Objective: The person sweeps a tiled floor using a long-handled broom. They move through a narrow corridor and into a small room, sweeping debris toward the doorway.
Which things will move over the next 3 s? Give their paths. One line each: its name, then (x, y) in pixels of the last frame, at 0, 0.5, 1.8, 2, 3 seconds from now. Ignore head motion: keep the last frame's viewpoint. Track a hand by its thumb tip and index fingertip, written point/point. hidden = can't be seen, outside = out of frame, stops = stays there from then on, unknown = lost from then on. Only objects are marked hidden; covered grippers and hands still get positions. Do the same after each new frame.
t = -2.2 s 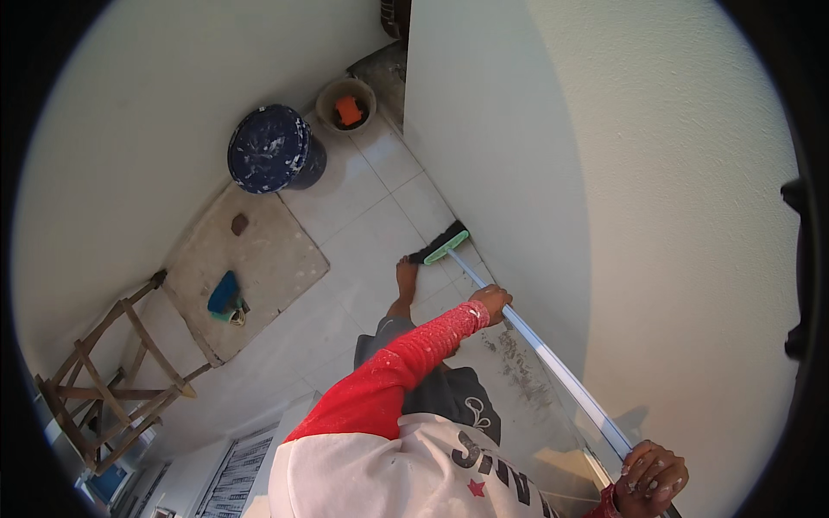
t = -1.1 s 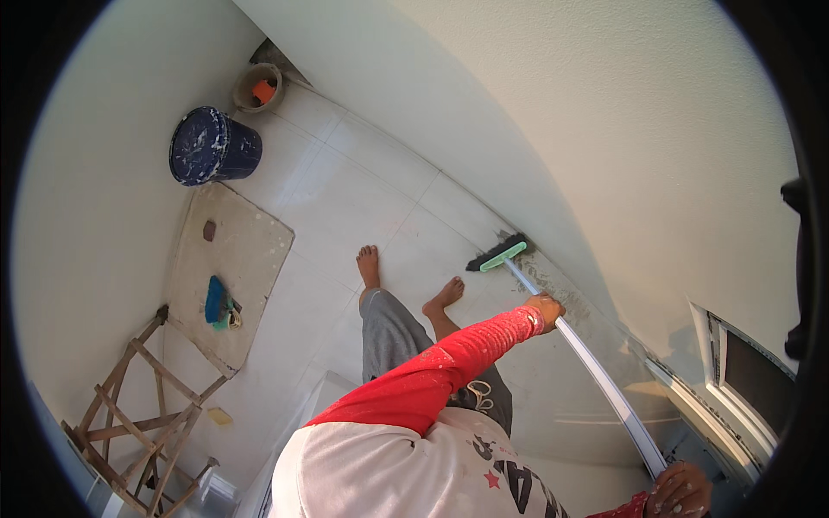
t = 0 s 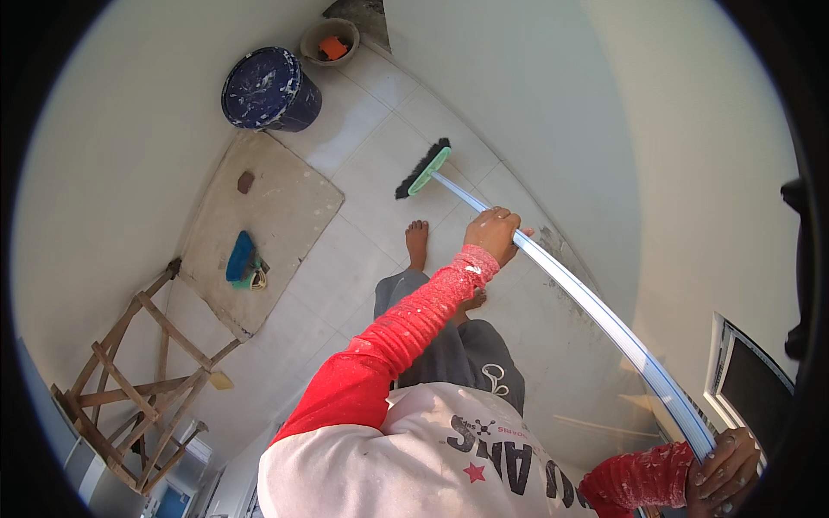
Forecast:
long-handled broom with green head: (521, 240) (513, 308) (647, 372) (648, 376) (610, 394)
left hand: (522, 231)/(505, 229) (484, 280)/(472, 277) (611, 364)/(612, 362) (607, 366)/(606, 362) (611, 391)/(610, 387)
right hand: (715, 516)/(712, 490) (610, 444)/(618, 439) (683, 492)/(675, 492) (689, 499)/(684, 498) unknown

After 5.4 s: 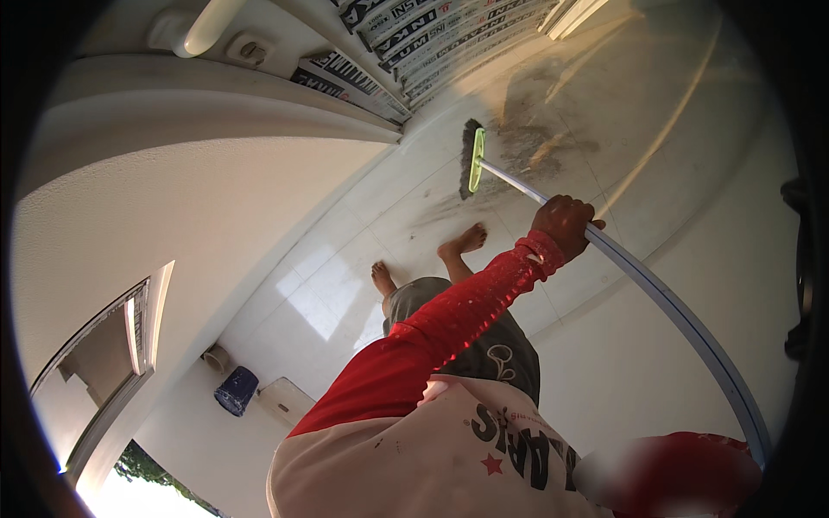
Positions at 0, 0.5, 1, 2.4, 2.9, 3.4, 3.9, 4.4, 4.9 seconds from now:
long-handled broom with green head: (593, 234) (508, 238) (466, 290) (204, 421) (195, 438) (185, 419) (203, 401) (204, 409) (242, 359)
left hand: (591, 225)/(574, 226) (515, 227)/(506, 230) (467, 289)/(454, 289) (197, 417)/(207, 418) (189, 493)/(190, 486) (179, 466)/(183, 463) (198, 445)/(201, 443) (202, 475)/(207, 474) (228, 431)/(233, 428)

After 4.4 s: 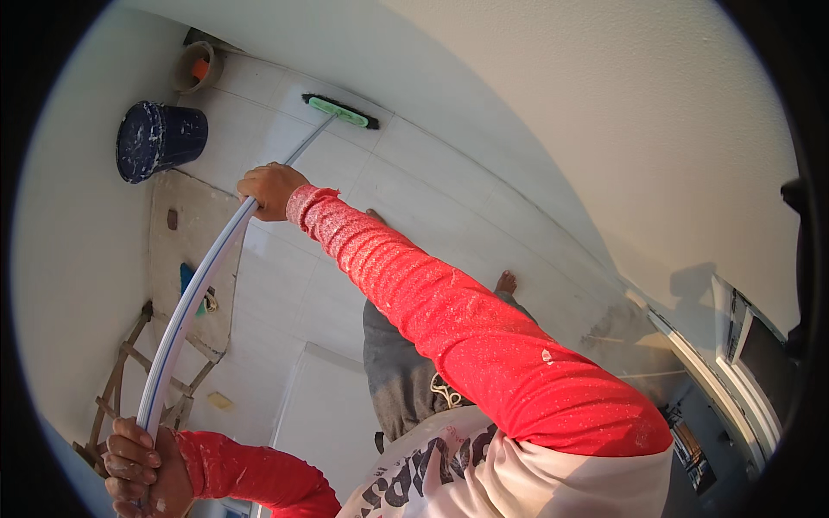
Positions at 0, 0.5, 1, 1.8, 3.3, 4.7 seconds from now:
long-handled broom with green head: (249, 207) (598, 348) (572, 394) (638, 385) (515, 495) outside
left hand: (132, 500)/(154, 496) (548, 437)/(550, 432) outside (625, 433)/(623, 429) (515, 362)/(507, 363) (544, 476)/(542, 475)
right hand: (256, 208)/(257, 202) (572, 321)/(578, 323) (522, 360)/(526, 357) (618, 363)/(620, 363) outside outside

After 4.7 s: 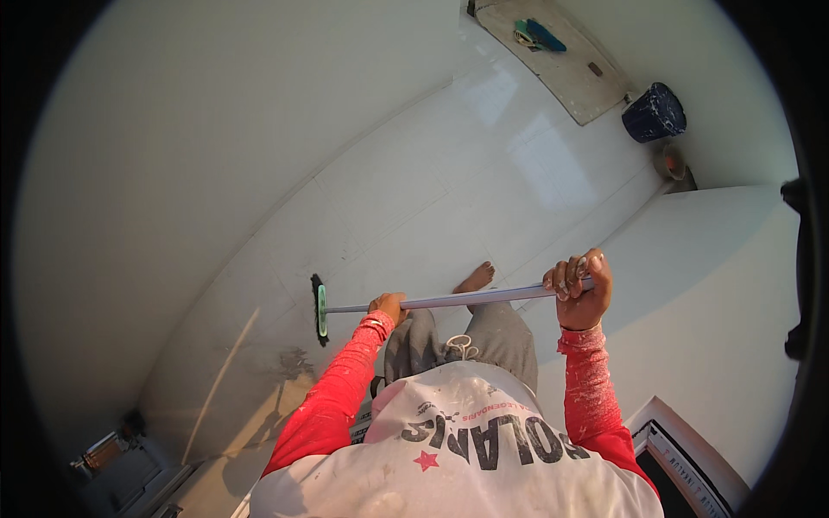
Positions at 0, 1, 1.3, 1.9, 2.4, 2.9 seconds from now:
long-handled broom with green head: (411, 304) (588, 97) (519, 68) (543, 3) (369, 49) (256, 121)
left hand: (408, 306)/(401, 305) (582, 137)/(574, 138) (513, 105)/(503, 112) (554, 47)/(548, 49) (416, 78)/(415, 80) (305, 131)/(304, 136)
right hand: (593, 262)/(585, 281) (743, 75)/(738, 83) (619, 3)/(616, 12) unknown

